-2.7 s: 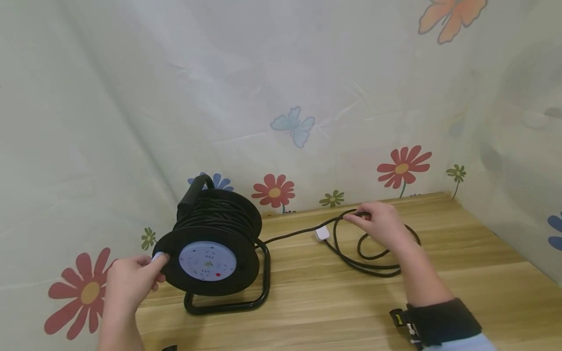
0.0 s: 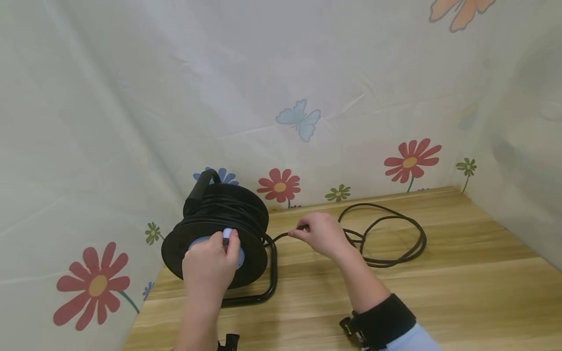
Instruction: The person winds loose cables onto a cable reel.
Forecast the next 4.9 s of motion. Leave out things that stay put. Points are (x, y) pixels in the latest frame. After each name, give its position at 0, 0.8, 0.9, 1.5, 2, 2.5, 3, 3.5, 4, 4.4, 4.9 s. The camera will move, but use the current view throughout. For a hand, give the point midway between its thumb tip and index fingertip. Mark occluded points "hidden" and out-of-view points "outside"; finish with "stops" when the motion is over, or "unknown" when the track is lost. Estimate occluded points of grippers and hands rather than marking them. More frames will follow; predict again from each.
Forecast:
black cable with white plug: (369, 236) (362, 234) (362, 234) (369, 235) (367, 236) (364, 238) (364, 238) (364, 240) (357, 231) (359, 236) (361, 234)
left hand: (234, 244) (258, 255) stops
right hand: (297, 233) (278, 245) (278, 246) (305, 234) (336, 226) (362, 228) (368, 239) (378, 244) (379, 212) (381, 214) (382, 209)

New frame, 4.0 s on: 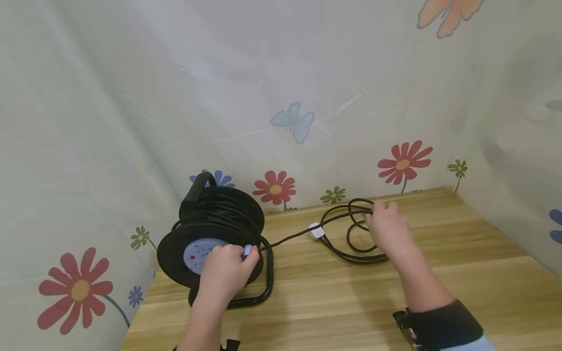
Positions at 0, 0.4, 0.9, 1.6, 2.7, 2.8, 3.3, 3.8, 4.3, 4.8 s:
black cable with white plug: (351, 231) (353, 236) (355, 234) (359, 237) (355, 242) (355, 241) (357, 245) (355, 244) stops
left hand: (253, 257) (253, 258) (252, 255) (253, 260) (261, 276) (261, 277) (261, 286) (255, 290) (244, 297) (227, 298)
right hand: (372, 213) (374, 214) (374, 209) (375, 202) (353, 212) (351, 213) (342, 219) (328, 223) (316, 231) (298, 234)

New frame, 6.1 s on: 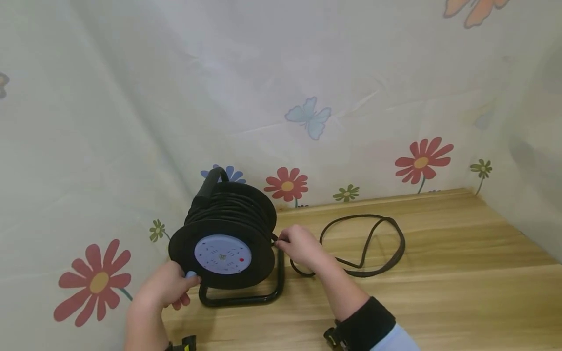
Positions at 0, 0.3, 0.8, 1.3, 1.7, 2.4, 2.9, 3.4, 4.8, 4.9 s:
black cable with white plug: (357, 245) (358, 245) (358, 240) (340, 237) (339, 239) (348, 240) (357, 243) (367, 244) (369, 251) (369, 250)
left hand: (201, 285) (201, 281) (201, 281) (199, 282) (199, 282) (198, 282) (199, 281) (198, 281) (190, 271) (189, 269)
right hand: (281, 243) (288, 245) (317, 236) (346, 218) (347, 216) (361, 211) (369, 213) (375, 211) (362, 221) (359, 222)

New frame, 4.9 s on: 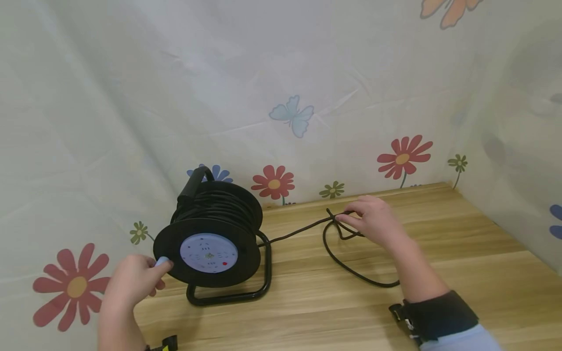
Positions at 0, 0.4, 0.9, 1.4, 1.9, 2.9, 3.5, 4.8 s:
black cable reel: (212, 234) (211, 233) (212, 234) (212, 234) (219, 239) (224, 237) (226, 239) (225, 233)
left hand: (175, 269) (175, 255) (183, 239) (197, 233) (227, 239) (249, 242) (243, 244) (240, 236)
right hand: (343, 216) (327, 217) (308, 223) (293, 229) (287, 235) (296, 239) (335, 236) (345, 215)

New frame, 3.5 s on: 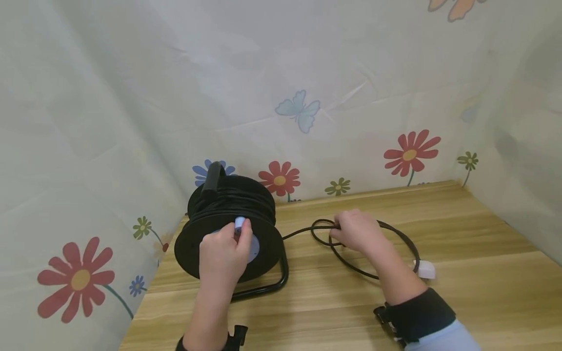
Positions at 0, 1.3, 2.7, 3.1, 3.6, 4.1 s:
black cable with white plug: (362, 245) (359, 244) (370, 242) (379, 248) (366, 236) (363, 240)
right hand: (340, 231) (351, 210) (357, 221) (368, 231) (361, 206) (363, 228)

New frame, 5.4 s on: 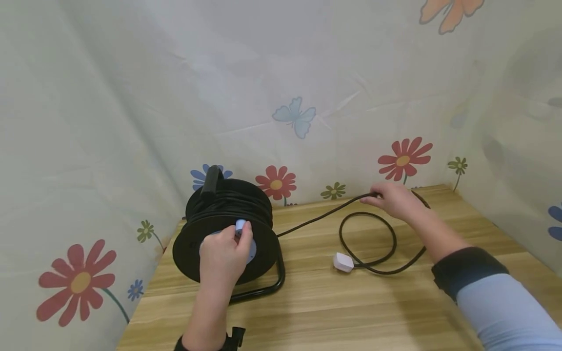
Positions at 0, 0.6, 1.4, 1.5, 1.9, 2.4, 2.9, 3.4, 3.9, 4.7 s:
black cable with white plug: (373, 235) (374, 239) (371, 244) (370, 244) (366, 246) (359, 248) (350, 249) (343, 250) (343, 253) (357, 256)
left hand: (248, 237) (249, 237) (269, 245) (270, 247) (273, 252) (275, 260) (271, 271) (265, 275) stops
right hand: (370, 203) (369, 207) (352, 220) (348, 222) (333, 228) (318, 229) (304, 233) (294, 235) (317, 234) (352, 210)

